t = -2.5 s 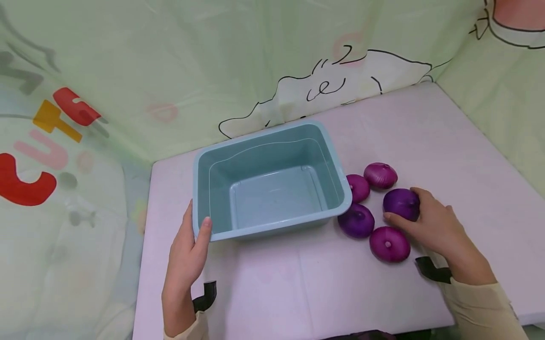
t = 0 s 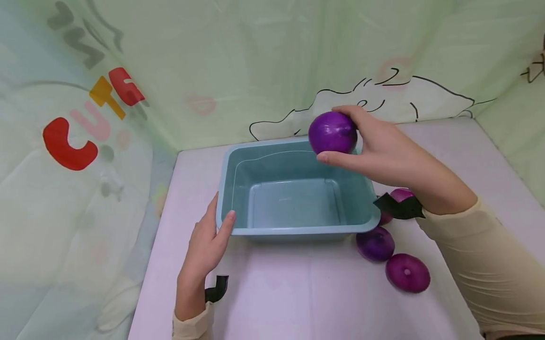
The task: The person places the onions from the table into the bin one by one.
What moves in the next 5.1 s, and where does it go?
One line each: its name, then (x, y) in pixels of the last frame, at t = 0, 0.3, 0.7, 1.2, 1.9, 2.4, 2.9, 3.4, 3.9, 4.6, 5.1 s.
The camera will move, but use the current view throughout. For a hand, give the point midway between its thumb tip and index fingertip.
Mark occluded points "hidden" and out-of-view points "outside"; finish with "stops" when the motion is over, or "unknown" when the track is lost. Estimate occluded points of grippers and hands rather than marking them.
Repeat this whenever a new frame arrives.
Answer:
dark purple onion: (332, 134) (297, 139) (266, 149) (253, 162) (246, 170) (245, 170) (246, 170) (253, 174) (263, 192) stops
right hand: (339, 135) (303, 141) (273, 152) (262, 165) (259, 176) (257, 179) (257, 179) (260, 178) (260, 177) (264, 179) (269, 173)

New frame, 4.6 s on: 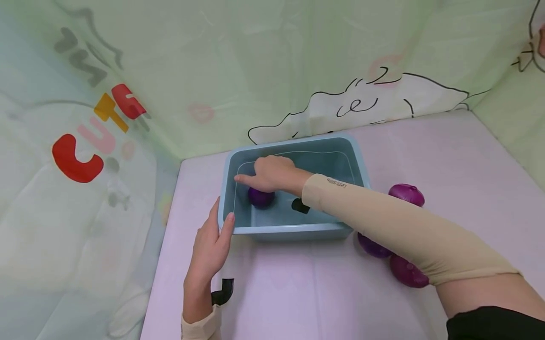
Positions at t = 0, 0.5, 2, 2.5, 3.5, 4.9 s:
right hand: (261, 182) (265, 175) (372, 161) (422, 171) (430, 218) (418, 255)

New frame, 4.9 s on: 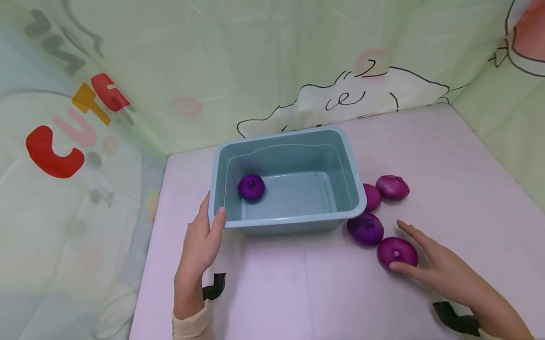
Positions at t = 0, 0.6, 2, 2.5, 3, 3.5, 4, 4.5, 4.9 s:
magenta onion: (398, 255) (397, 255) (408, 253) (440, 241) (458, 214) (447, 187) (423, 165) (397, 145) (371, 130)
right hand: (404, 243) (401, 249) (414, 248) (445, 237) (463, 208) (456, 182) (431, 162) (405, 145) (378, 131)

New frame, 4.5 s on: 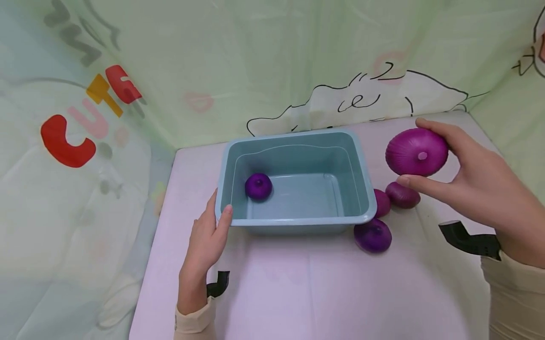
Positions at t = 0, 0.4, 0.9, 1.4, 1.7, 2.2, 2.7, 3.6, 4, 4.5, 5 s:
magenta onion: (416, 153) (391, 137) (351, 127) (305, 126) (288, 129) (264, 143) (253, 155) (247, 167) (246, 167) (245, 168) (247, 174)
right hand: (422, 152) (395, 136) (354, 129) (310, 127) (293, 131) (270, 145) (261, 158) (259, 168) (257, 167) stops

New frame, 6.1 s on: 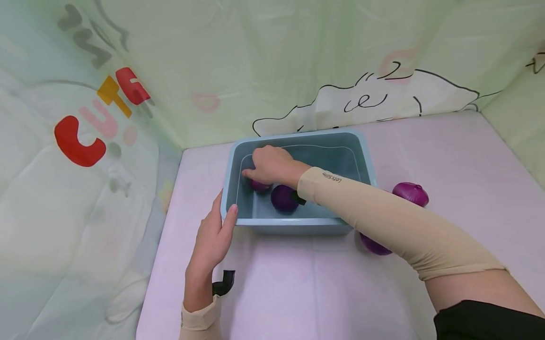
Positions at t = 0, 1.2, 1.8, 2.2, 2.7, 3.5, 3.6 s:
right hand: (265, 175) (271, 164) (287, 156) (297, 147) (309, 135) (350, 127) (355, 127)

